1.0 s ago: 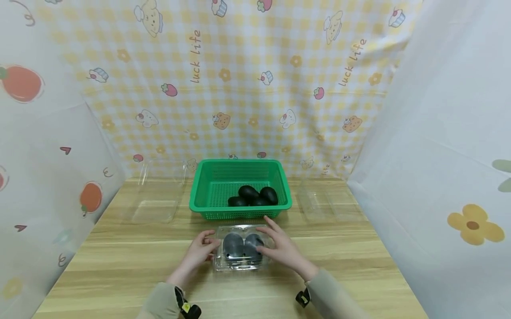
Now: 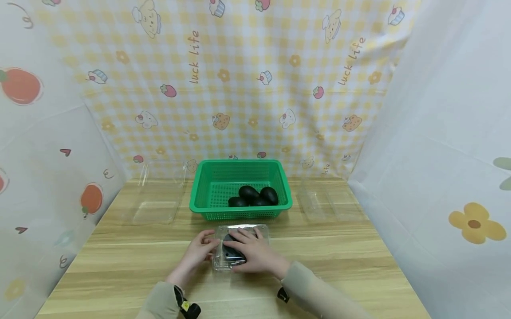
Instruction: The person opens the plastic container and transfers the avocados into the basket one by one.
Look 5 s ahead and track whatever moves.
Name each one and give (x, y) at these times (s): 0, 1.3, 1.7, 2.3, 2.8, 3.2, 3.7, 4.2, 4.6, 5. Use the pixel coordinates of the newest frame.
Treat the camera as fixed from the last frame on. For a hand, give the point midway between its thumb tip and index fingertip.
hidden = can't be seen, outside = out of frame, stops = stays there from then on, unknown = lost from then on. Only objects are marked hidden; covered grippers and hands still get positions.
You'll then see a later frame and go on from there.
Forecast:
right hand: (223, 258) (223, 254) (224, 252) (223, 252) (233, 253) (248, 253) (250, 252) (251, 247) (250, 242) (247, 236)

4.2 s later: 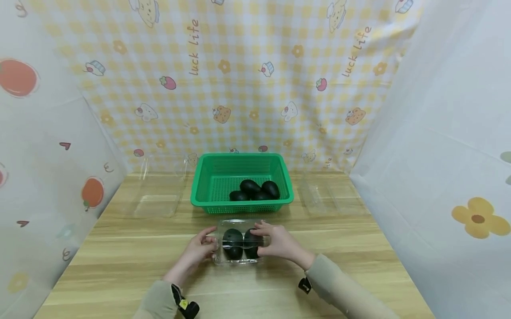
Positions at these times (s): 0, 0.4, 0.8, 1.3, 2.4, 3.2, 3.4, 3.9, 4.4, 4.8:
dark avocado: (252, 244) (252, 244) (251, 247) (254, 250) (253, 255) (239, 260) (235, 261) (231, 259) (227, 256) (225, 253)
dark avocado: (233, 244) (233, 244) (231, 244) (233, 244) (235, 245) (230, 242) (229, 241) (229, 238) (228, 235) (228, 232)
left hand: (213, 239) (212, 238) (210, 237) (203, 242) (210, 255) (204, 240) (204, 236) (206, 228) (207, 223) (206, 220)
right hand: (252, 241) (251, 237) (249, 231) (251, 224) (259, 217) (266, 214) (269, 217) (281, 226) (287, 237) (286, 244)

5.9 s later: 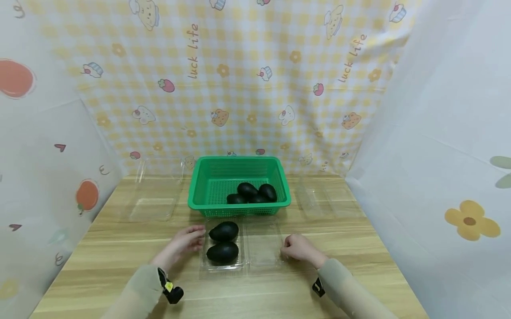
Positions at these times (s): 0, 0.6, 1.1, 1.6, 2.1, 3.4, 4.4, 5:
right hand: (283, 254) (282, 250) (269, 240) (239, 242) (222, 246) (213, 255) stops

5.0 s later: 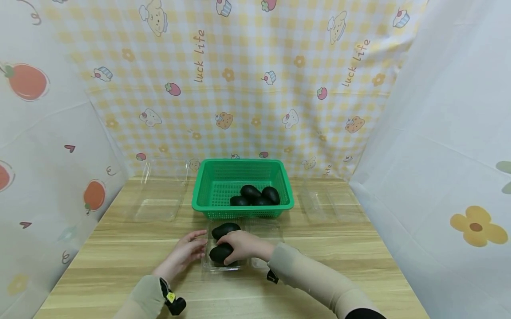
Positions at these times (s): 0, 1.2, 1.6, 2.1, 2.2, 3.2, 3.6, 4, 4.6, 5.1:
dark avocado: (223, 253) (226, 249) (228, 247) (229, 243) (229, 242) (232, 229) (234, 220) (233, 211) (232, 203) (229, 197)
right hand: (217, 256) (220, 252) (223, 249) (223, 246) (224, 244) (227, 230) (228, 222) (228, 213) (225, 203) (222, 198)

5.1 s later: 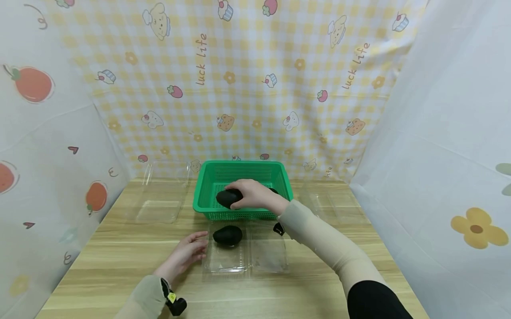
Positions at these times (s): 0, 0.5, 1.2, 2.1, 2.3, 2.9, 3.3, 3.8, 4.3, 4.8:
dark avocado: (230, 198) (228, 193) (225, 190) (220, 190) (220, 191) (220, 194) (220, 197) (217, 202) stops
right hand: (223, 199) (221, 192) (217, 190) (213, 190) (213, 191) (214, 195) (214, 198) (214, 203) stops

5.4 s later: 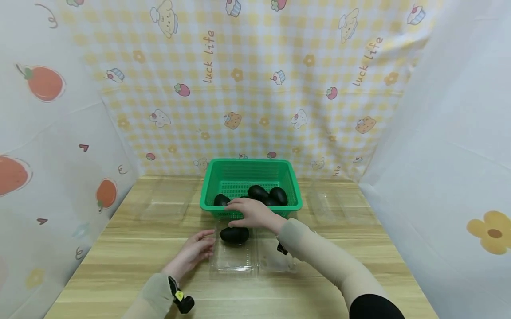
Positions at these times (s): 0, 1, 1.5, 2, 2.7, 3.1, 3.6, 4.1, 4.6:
right hand: (223, 219) (225, 240) (224, 242) (224, 245) (224, 245) (223, 243) (224, 241) stops

